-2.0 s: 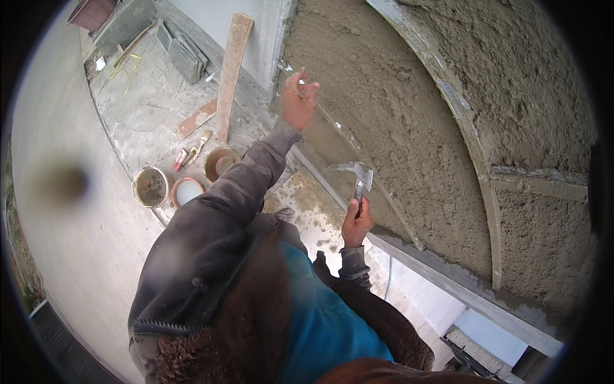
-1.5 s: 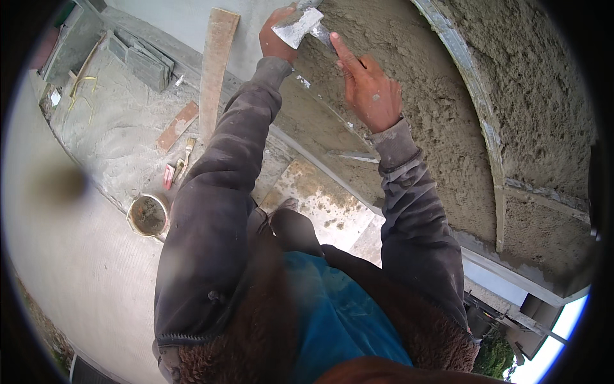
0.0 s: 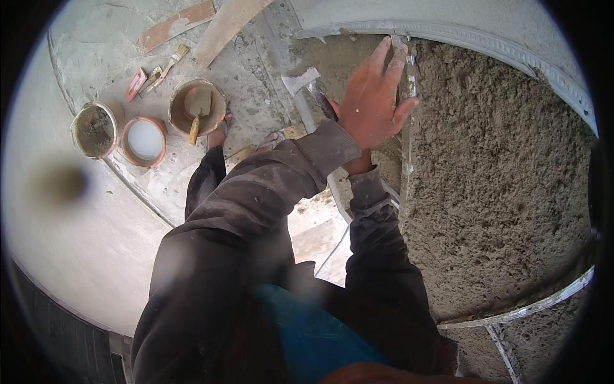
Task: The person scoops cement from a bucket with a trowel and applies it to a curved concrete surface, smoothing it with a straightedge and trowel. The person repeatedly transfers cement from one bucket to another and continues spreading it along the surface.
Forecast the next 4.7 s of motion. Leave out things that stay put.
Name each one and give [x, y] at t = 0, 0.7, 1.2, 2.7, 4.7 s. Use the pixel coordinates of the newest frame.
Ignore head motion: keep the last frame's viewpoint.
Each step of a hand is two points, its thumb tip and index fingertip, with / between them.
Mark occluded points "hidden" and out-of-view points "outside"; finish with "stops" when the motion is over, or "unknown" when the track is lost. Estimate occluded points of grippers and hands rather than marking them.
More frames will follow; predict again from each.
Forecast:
small metal hatchet: [311, 88] [305, 39] [279, 53] [316, 43] [158, 57]
left hand: [414, 100]/[402, 49] [422, 71]/[398, 20] [423, 78]/[397, 28] [423, 84]/[400, 32] [181, 171]/[185, 168]
right hand: [326, 123]/[331, 104] [316, 59]/[319, 47] [302, 67]/[303, 54] [321, 64]/[329, 53] [230, 187]/[232, 184]

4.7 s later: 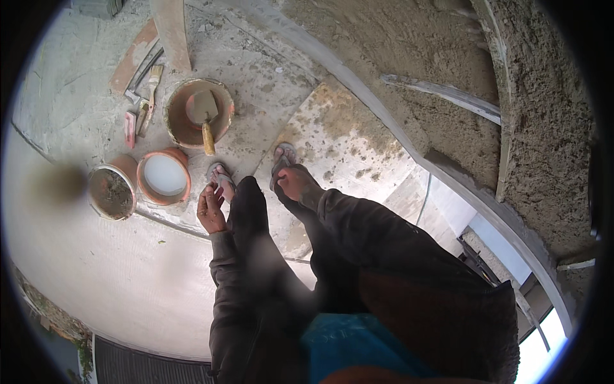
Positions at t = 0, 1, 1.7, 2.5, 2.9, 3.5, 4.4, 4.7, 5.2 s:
trowel with wooden handle: [204, 117] [249, 41] [291, 21] [365, 91] [358, 74] [366, 71] [427, 167] [429, 161] [423, 157]
cement-coated orange bucket: [200, 113] [212, 104] [217, 115] [223, 115] [228, 112] [243, 108] [270, 110] [271, 114] [274, 116]
left hand: [205, 187]/[211, 182] [185, 107]/[178, 112] [192, 117]/[185, 121] [195, 116]/[189, 121] [200, 112]/[193, 120] [214, 108]/[205, 116] [241, 108]/[233, 114] [242, 113]/[234, 118] [245, 113]/[237, 119]
right hand: [280, 181]/[280, 177] [250, 56]/[252, 40] [283, 16]/[282, 17] [371, 99]/[364, 84] [363, 85]/[372, 69] [376, 83]/[383, 72] [411, 169]/[418, 170] [419, 166]/[421, 165] [414, 156]/[419, 158]

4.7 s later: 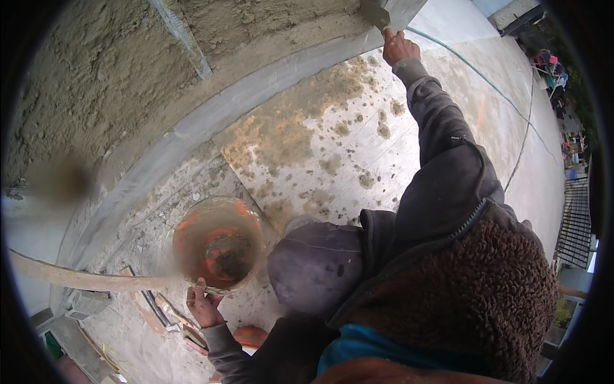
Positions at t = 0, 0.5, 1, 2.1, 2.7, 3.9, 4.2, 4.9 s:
trowel with wooden handle: [380, 21] [374, 29] [330, 51] [283, 67] [217, 118] [262, 63] [246, 131] [220, 256]
cement-coated orange bucket: [218, 245] [222, 241] [222, 203] [224, 187] [214, 187] [220, 194] [212, 211] [209, 264]
left hand: [197, 277]/[202, 286] [200, 274]/[207, 283] [198, 230]/[203, 237] [205, 213]/[209, 214] [198, 213]/[204, 216] [201, 220]/[208, 224] [194, 232]/[197, 241] [208, 284]/[191, 279]
right hand: [388, 39]/[388, 35] [372, 43]/[378, 37] [339, 61]/[341, 61] [286, 90]/[290, 79] [241, 128]/[240, 116] [283, 46]/[285, 48] [285, 132]/[266, 119] [239, 241]/[229, 239]

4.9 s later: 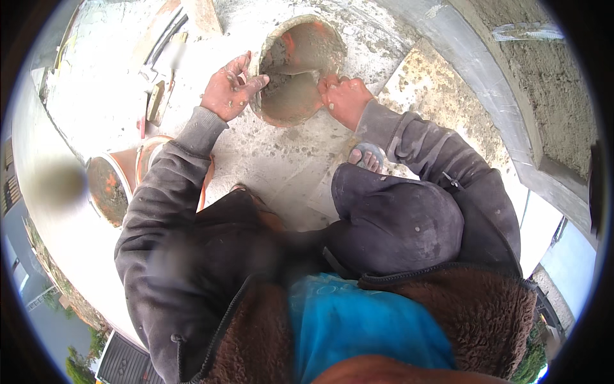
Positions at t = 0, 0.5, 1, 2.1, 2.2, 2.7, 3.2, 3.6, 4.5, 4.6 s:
trowel with wooden handle: [299, 81] [320, 49] [300, 56] [314, 55] [312, 52] [312, 38] [213, 121] [161, 187] [164, 218] [191, 212]
cement-coated orange bucket: [297, 71] [245, 76] [206, 149] stops
orange bucket of water: [161, 165] [161, 165] [179, 175] [162, 107] [162, 116] stops
white-rimmed orange cement bucket: [111, 188] [111, 188] [111, 188] [111, 188] [111, 188] [121, 184] [162, 241] [178, 245] stops
left hand: [266, 80]/[251, 57] [234, 89]/[229, 93] [177, 206]/[183, 204] [154, 139]/[164, 137] [145, 168]/[165, 163] [124, 218]/[123, 215] [158, 272]/[151, 271] [167, 270]/[160, 260] [155, 253]/[151, 238] [161, 251]/[152, 238]
right hand: [332, 96]/[326, 83] [346, 87]/[342, 63] [337, 99]/[335, 76] [349, 98]/[345, 79] [348, 94]/[345, 74] [351, 84]/[348, 63] [278, 142]/[259, 120] [189, 192]/[184, 179] [210, 208]/[199, 203] [223, 202]/[210, 200]

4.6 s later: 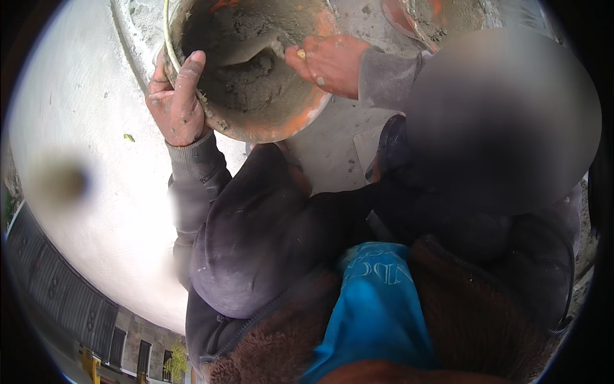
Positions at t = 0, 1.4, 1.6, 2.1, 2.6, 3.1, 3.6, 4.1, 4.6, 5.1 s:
trowel with wooden handle: [259, 48] [281, 84] [287, 71] [492, 34] [457, 7] [213, 48] [235, 52] [266, 50] [292, 50] [274, 80]
white-rimmed orange cement bucket: [251, 63] [246, 70] [235, 74] [233, 64] [233, 61] [236, 67] [222, 43] [247, 61] [245, 74] [230, 75]
left hand: [195, 55]/[186, 34] [192, 86]/[180, 60] [167, 104]/[170, 79] [164, 112]/[163, 90] [172, 111]/[164, 90] [196, 95]/[192, 69] [182, 74]/[170, 39] [218, 85]/[198, 48] [235, 93]/[212, 56] [212, 103]/[174, 77]
right hand: [319, 66]/[301, 53] [309, 95]/[325, 104] [332, 79]/[346, 93] [506, 67]/[498, 67] [476, 85]/[472, 52] [261, 80]/[250, 67] [281, 69]/[279, 56] [307, 64]/[297, 50] [307, 62]/[318, 60] [295, 97]/[304, 99]

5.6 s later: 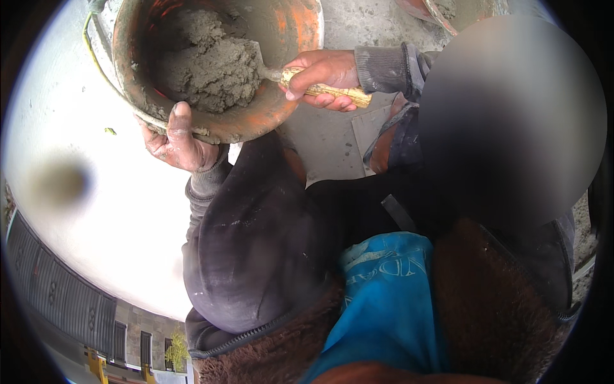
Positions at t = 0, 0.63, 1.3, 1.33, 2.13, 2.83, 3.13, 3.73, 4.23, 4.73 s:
trowel with wooden handle: [251, 71] [521, 47] outside outside [245, 62] [224, 44] [224, 34] [289, 12] [262, 70] [292, 45]
white-rimmed orange cement bucket: [217, 56] [227, 56] [233, 52] [233, 49] [243, 70] [231, 53] [239, 52] [253, 59] [230, 62] [207, 53]
left hand: [179, 107]/[148, 83] [167, 99]/[153, 80] [182, 103]/[163, 69] [182, 101]/[163, 64] [182, 99]/[153, 50] [198, 94]/[185, 57] [206, 99]/[192, 69] [228, 97]/[210, 60] [199, 108]/[175, 75] [166, 107]/[136, 76]
right hand: [292, 97]/[302, 95] [515, 106]/[511, 96] [283, 37]/[273, 22] [274, 35]/[263, 20] [278, 84]/[274, 69] [273, 64]/[281, 53] [293, 67]/[286, 47] [304, 31]/[303, 19] [271, 76]/[298, 90] [369, 61]/[384, 86]

